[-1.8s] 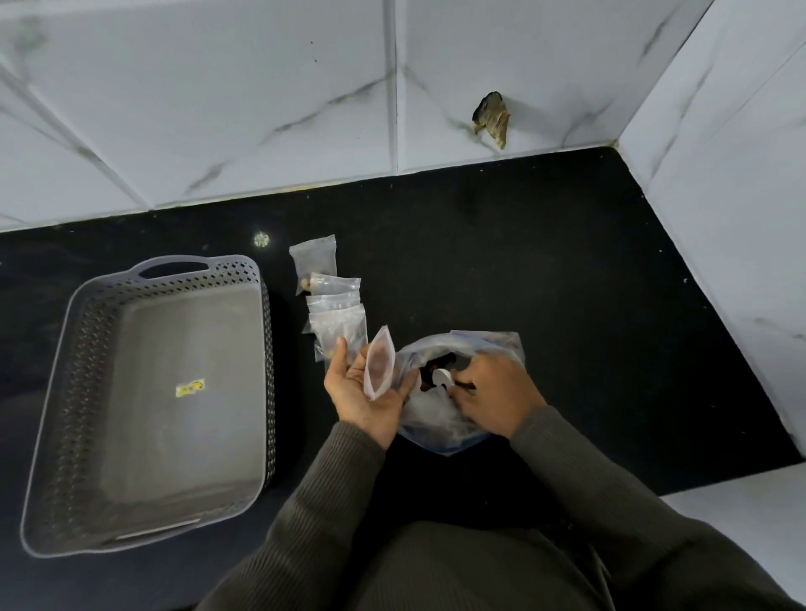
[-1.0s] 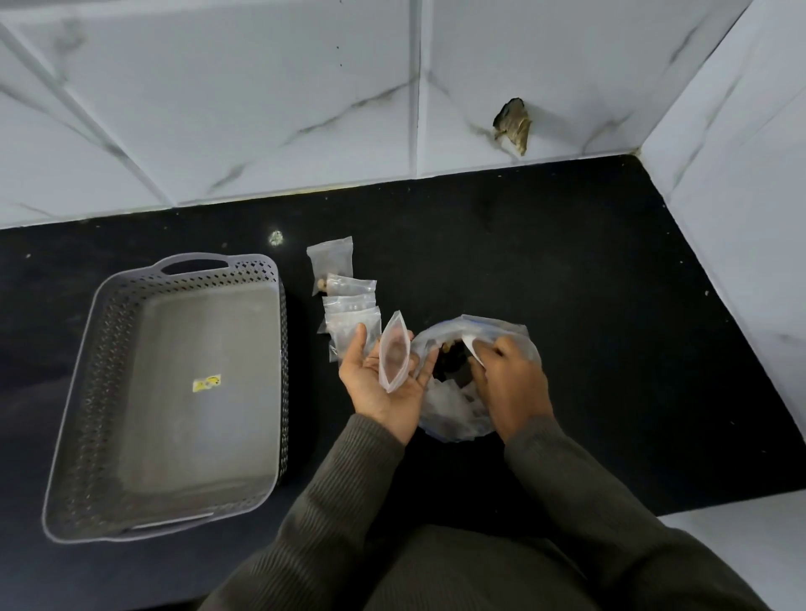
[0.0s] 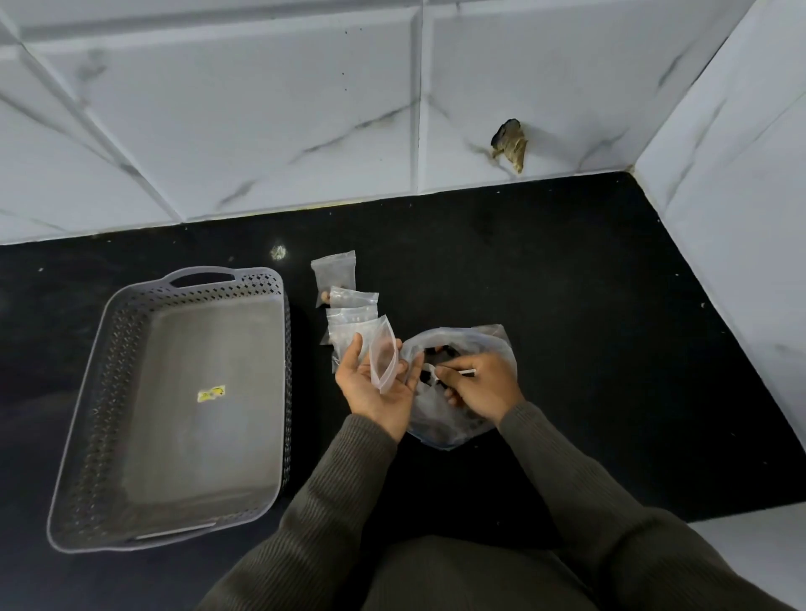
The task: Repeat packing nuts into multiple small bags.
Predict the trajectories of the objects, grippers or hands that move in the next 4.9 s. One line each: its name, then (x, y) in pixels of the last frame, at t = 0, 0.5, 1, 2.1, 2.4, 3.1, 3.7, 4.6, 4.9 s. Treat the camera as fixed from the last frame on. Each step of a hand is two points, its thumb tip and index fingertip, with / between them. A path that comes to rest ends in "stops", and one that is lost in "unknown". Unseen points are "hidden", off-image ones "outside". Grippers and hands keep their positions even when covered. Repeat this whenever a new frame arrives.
small clear zip bag: (384, 357) (389, 359) (399, 370) (439, 361) (449, 357) (444, 351) (387, 349) (379, 357) (380, 352)
white plastic measuring spoon: (441, 370) (461, 371) (485, 343) (460, 342) (463, 335) (461, 333) (480, 371) (434, 371) (440, 365)
left hand: (366, 336)/(394, 336) (374, 338)/(400, 341) (400, 335)/(419, 346) (419, 333)/(445, 338) (415, 331)/(446, 337) (422, 322)/(455, 333) (368, 326)/(388, 322) (363, 338)/(383, 336) (364, 330)/(386, 336)
right hand: (439, 370)/(434, 375) (472, 370)/(464, 370) (509, 346)/(494, 333) (475, 371)/(473, 349) (480, 391)/(489, 360) (484, 378)/(481, 343) (490, 373)/(483, 364) (439, 364)/(429, 366) (454, 360)/(441, 358)

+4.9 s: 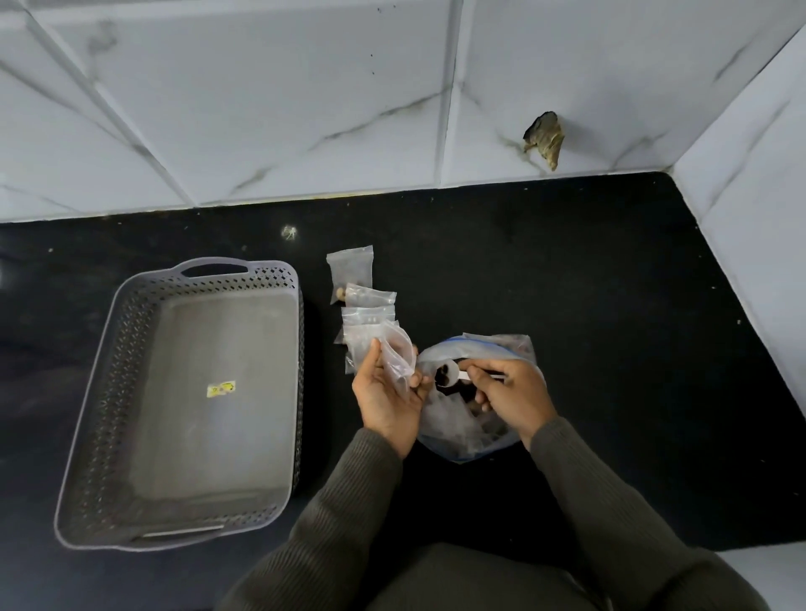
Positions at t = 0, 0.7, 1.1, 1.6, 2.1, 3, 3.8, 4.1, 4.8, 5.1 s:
small clear zip bag: (398, 359) (429, 355) (450, 367) (460, 366) (467, 361) (433, 350) (449, 345) (432, 334) (417, 336) (416, 344)
white plastic measuring spoon: (458, 374) (514, 379) (508, 363) (505, 365) (495, 341) (556, 352) (510, 338) (499, 335) (474, 357) (479, 360)
left hand: (382, 335)/(405, 343) (417, 331)/(433, 343) (435, 332)/(460, 348) (443, 339)/(461, 347) (450, 340)/(473, 343) (414, 332)/(429, 324) (429, 328)/(439, 325) (411, 319)/(423, 306) (400, 322)/(408, 307) (397, 328)/(403, 314)
right hand: (474, 370)/(460, 366) (537, 385)/(519, 372) (536, 368)/(511, 350) (524, 370)/(512, 349) (527, 406)/(515, 360) (581, 372)/(574, 346) (488, 391)/(494, 355) (483, 388)/(488, 352) (476, 383)/(466, 367) (495, 368)/(478, 364)

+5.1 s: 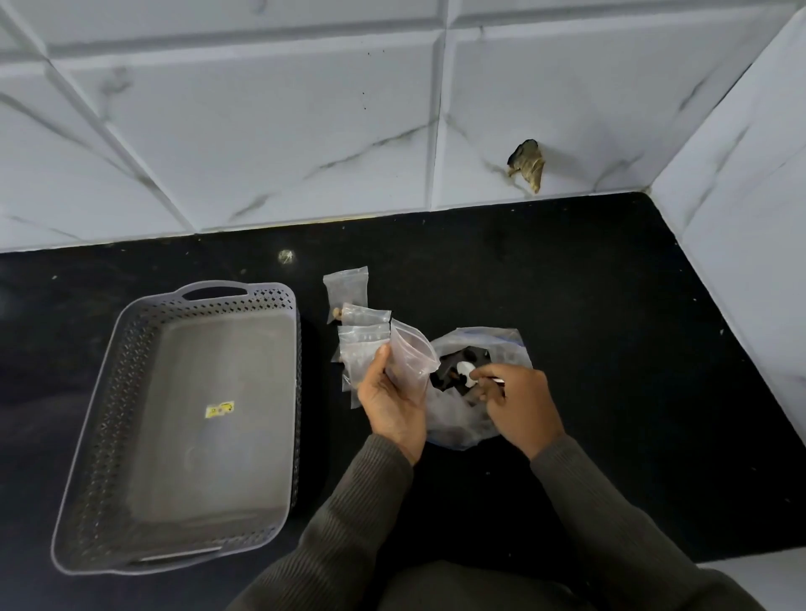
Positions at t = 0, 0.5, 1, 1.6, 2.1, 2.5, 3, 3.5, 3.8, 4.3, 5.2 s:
small clear zip bag: (411, 359) (402, 368) (401, 370) (418, 365) (433, 366) (440, 364) (443, 363) (449, 361) (451, 361) (425, 366) (412, 377)
white plastic measuring spoon: (472, 374) (448, 374) (452, 377) (493, 368) (482, 355) (463, 353) (460, 345) (466, 342) (477, 350) (517, 355) (471, 389)
left hand: (392, 344)/(397, 330) (382, 355)/(391, 344) (384, 355)/(398, 345) (401, 348)/(417, 339) (416, 348)/(431, 342) (426, 346)/(435, 344) (427, 345)/(441, 343) (428, 340)/(449, 334) (429, 339)/(445, 335) (404, 351)/(416, 338) (389, 365)/(397, 351)
right hand: (487, 382)/(471, 378) (457, 374)/(443, 373) (468, 376)/(454, 368) (519, 378)/(504, 364) (507, 361)/(491, 344) (492, 387)/(481, 362) (498, 395)/(480, 366) (519, 399)/(479, 359) (507, 381)/(492, 355) (540, 373)/(531, 353) (490, 403)/(483, 381)

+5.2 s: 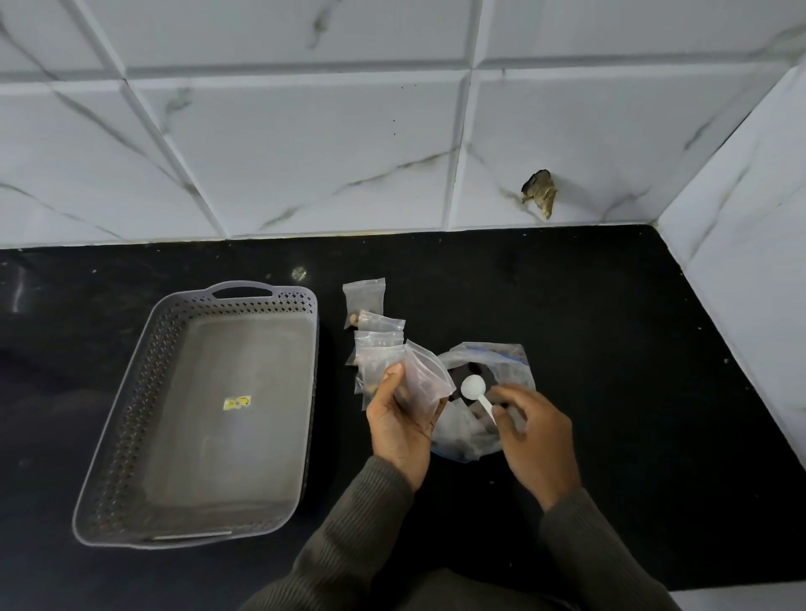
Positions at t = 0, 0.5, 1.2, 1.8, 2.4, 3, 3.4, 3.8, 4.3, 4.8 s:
small clear zip bag: (424, 379) (430, 380) (411, 394) (395, 400) (389, 404) (383, 403) (388, 420) (390, 409) (388, 404) (391, 375)
left hand: (404, 365)/(410, 355) (416, 361)/(419, 371) (403, 368)/(405, 365) (397, 375)/(394, 377) (376, 378)/(375, 385) (359, 371)/(367, 382) (385, 390)/(386, 386) (375, 375)/(378, 377) (383, 372)/(384, 375) (370, 349)/(372, 349)
right hand: (497, 409)/(492, 388) (453, 380)/(456, 359) (432, 363)/(438, 336) (410, 372)/(422, 350) (415, 371)/(439, 352) (403, 375)/(403, 363) (398, 386)/(393, 389) (409, 377)/(407, 382) (396, 376)/(395, 381) (413, 338)/(411, 351)

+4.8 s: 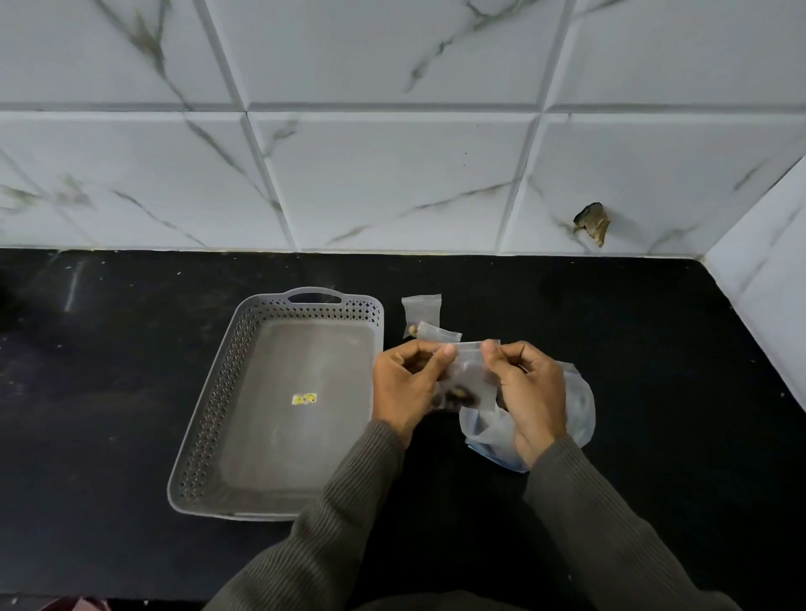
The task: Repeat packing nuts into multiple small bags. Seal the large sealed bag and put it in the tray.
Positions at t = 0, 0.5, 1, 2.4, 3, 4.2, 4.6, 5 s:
small clear zip bag: (467, 375) (467, 305) stops
white plastic measuring spoon: hidden (526, 391) (526, 391) (533, 397) (426, 424) (422, 433) stops
large zip bag with blue seal: (524, 413) (524, 413) (524, 413) (524, 413) (524, 413) (524, 413) (538, 409) (555, 396)
left hand: (447, 350)/(450, 351) (453, 282)/(451, 286) (448, 288)/(447, 285) (480, 410)/(485, 405) (428, 437)/(412, 411) (491, 424)/(465, 403) (483, 410)/(477, 406) (476, 376)/(497, 383)
right hand: (489, 342)/(486, 355) (483, 275)/(483, 284) (472, 282)/(473, 286) (538, 410)/(541, 402) (432, 446)/(425, 435) (571, 389)/(588, 366) (593, 365)/(591, 366) (612, 348)/(606, 345)

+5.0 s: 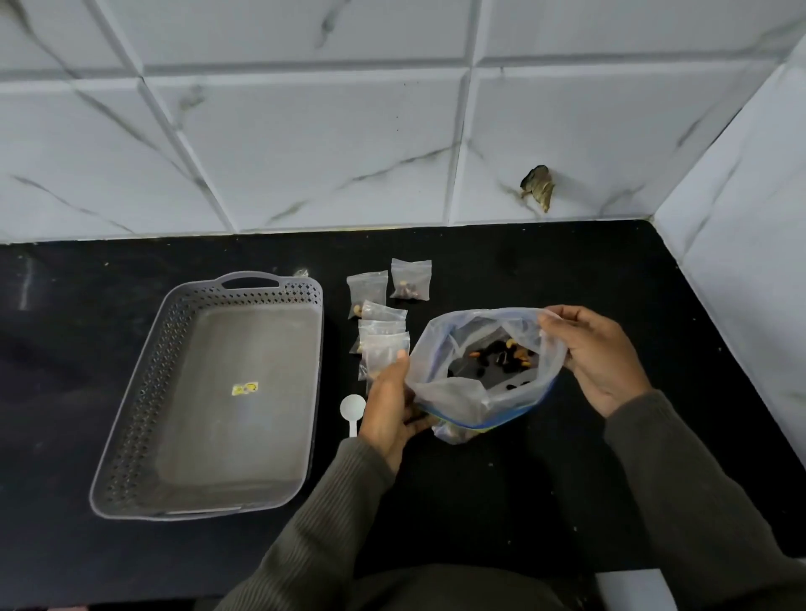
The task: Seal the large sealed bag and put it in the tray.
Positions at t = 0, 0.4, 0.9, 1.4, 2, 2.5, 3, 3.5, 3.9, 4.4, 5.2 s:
large zip bag with blue seal: (485, 370) (496, 352) (517, 357) (527, 347) (531, 360) (525, 357) (534, 350) (534, 338) (536, 318) (552, 348) (575, 361)
left hand: (407, 355)/(431, 360) (419, 352)/(428, 338) (422, 334)/(454, 296) (426, 310)/(459, 281) (422, 304)/(458, 281) (424, 316)/(424, 303) (473, 344)/(462, 281) (447, 277)/(445, 263) (445, 262)/(432, 246) (471, 304)/(483, 279) (620, 303)/(622, 290)
right hand: (541, 318)/(538, 315) (580, 311)/(569, 306) (620, 343)/(603, 318) (621, 314)/(617, 305) (659, 320)/(653, 315) (651, 313)/(661, 300) (670, 291)/(666, 278) (659, 296)/(660, 287) (664, 282)/(671, 265) (680, 280)/(690, 269) (646, 291)/(645, 281)

